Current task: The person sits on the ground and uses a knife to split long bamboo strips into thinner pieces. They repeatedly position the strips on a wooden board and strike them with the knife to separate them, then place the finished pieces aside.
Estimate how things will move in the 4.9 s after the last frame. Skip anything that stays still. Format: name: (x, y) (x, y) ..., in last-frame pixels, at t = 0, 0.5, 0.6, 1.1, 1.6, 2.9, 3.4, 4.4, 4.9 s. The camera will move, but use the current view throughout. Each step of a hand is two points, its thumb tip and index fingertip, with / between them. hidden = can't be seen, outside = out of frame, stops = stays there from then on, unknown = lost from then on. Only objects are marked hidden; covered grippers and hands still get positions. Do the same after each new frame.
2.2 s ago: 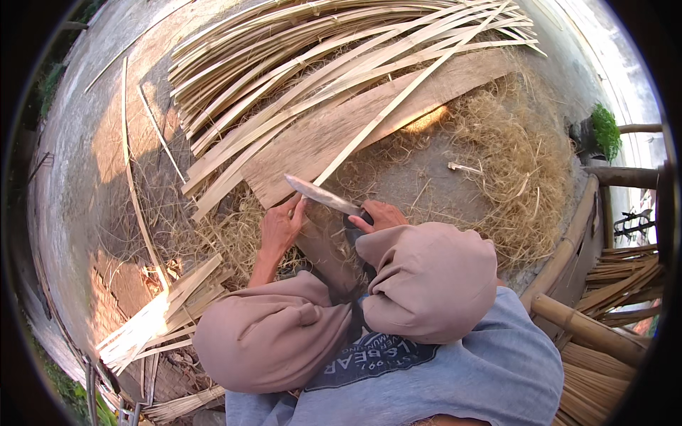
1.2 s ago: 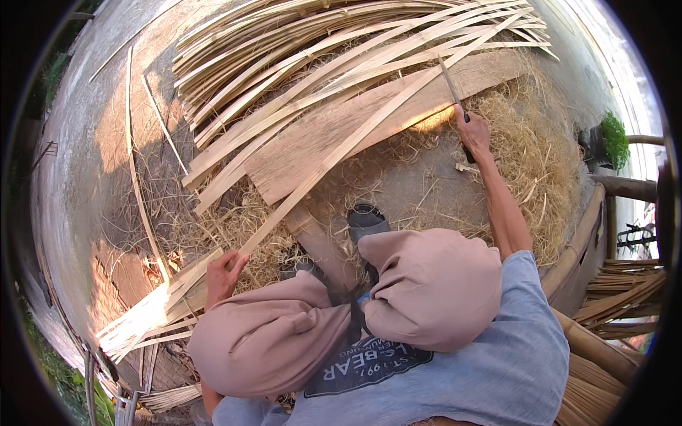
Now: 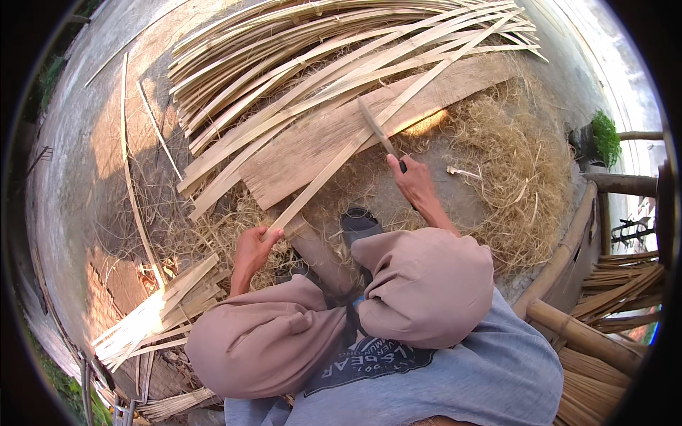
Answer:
black-handled knife: (383, 137) (398, 135) (346, 183) (354, 169) (431, 116) (313, 216) (325, 200) (412, 109) (351, 170)
long pale bamboo strip: (352, 148) (348, 148) (348, 148) (356, 141) (343, 160) (334, 162) (336, 166) (324, 176) (323, 177)
left hand: (280, 232)/(272, 242) (276, 239)/(267, 252) (279, 238)/(270, 251) (273, 233)/(268, 255) (240, 278)/(238, 296) (277, 237)/(270, 247) (281, 239)/(275, 245) (269, 252)/(261, 235) (288, 223)/(287, 209)
right hand: (383, 167)/(397, 177) (382, 166)/(396, 176) (361, 195)/(382, 197) (369, 185)/(387, 190) (427, 129)/(435, 145) (340, 215)/(359, 211) (353, 202)/(374, 200) (416, 119)/(428, 134) (371, 184)/(390, 183)

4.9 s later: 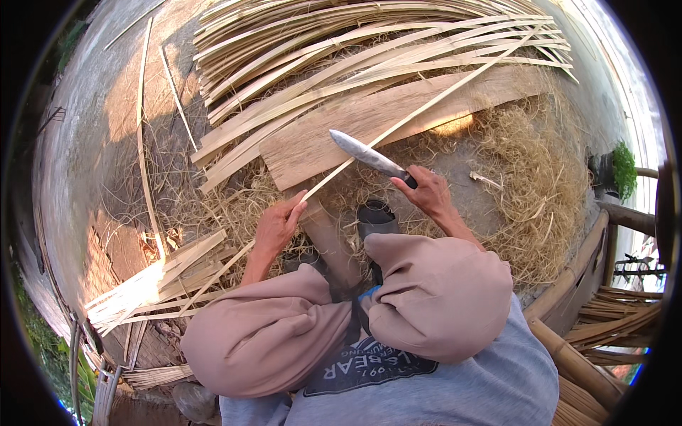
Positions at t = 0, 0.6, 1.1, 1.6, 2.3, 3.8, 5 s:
black-handled knife: (375, 160) (469, 119) (467, 120) (430, 131) (480, 121) (402, 133) (437, 112)
long pale bamboo strip: (346, 163) (319, 183) (324, 187) (367, 160) (358, 163) (347, 160) (340, 168)
left hand: (304, 206)/(304, 191) (252, 237)/(248, 226) (264, 197)/(273, 200) (335, 183)/(324, 202) (264, 232)/(262, 246) (282, 222)/(277, 230) (295, 209)/(292, 207)
right hand: (394, 178)/(412, 179) (466, 128)/(473, 150) (464, 124)/(469, 150) (429, 142)/(434, 163) (463, 134)/(467, 154) (414, 155)/(428, 168) (443, 127)/(451, 146)

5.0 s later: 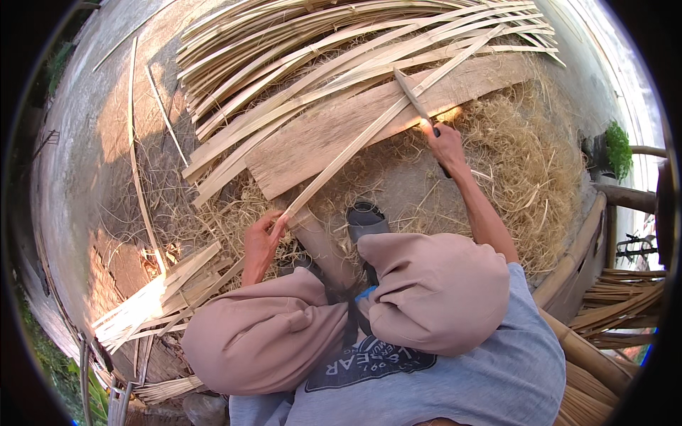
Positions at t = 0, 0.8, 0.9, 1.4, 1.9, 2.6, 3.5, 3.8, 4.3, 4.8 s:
black-handled knife: (420, 110) (331, 202) (371, 153) (318, 207) (380, 145) (362, 156) (354, 158) (372, 140) (466, 105) (342, 178)
long pale bamboo strip: (327, 174) (330, 172) (322, 181) (319, 183) (315, 187) (305, 196) (308, 187) (305, 189) (293, 197) (302, 186)
left hand: (286, 217)/(284, 215) (295, 217)/(291, 207) (294, 218)/(289, 207) (296, 217)/(284, 228) (269, 247)/(257, 257) (253, 276)/(248, 287) (292, 207)/(288, 201) (278, 222)/(274, 213) (233, 278)/(229, 265) (292, 206)/(285, 196)
right hand: (427, 125)/(438, 143) (367, 199)/(386, 201) (392, 170)/(408, 179) (349, 211)/(368, 207) (405, 153)/(421, 166) (394, 156)/(411, 165) (383, 168)/(401, 175) (386, 163)/(405, 170) (463, 122)/(474, 140) (371, 185)/(390, 189)

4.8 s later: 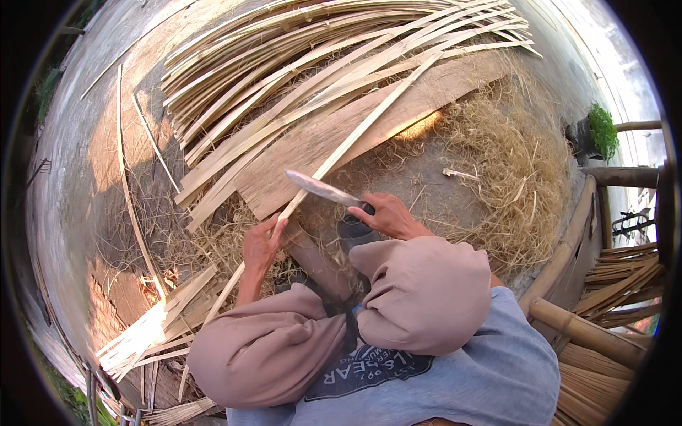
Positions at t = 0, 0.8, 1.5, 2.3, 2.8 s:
black-handled knife: (331, 193) (394, 132) (423, 118) (412, 115) (418, 121)
long pale bamboo strip: (293, 203) (294, 210) (291, 216) (288, 219) (288, 221)
left hand: (285, 224)/(277, 214) (254, 261)/(252, 254) (238, 280)/(237, 274) (234, 287)/(229, 281) (229, 290)/(225, 286)
right hand: (361, 197)/(379, 200) (396, 160)/(411, 171) (422, 131)/(434, 150) (421, 135)/(436, 147) (429, 138)/(436, 152)

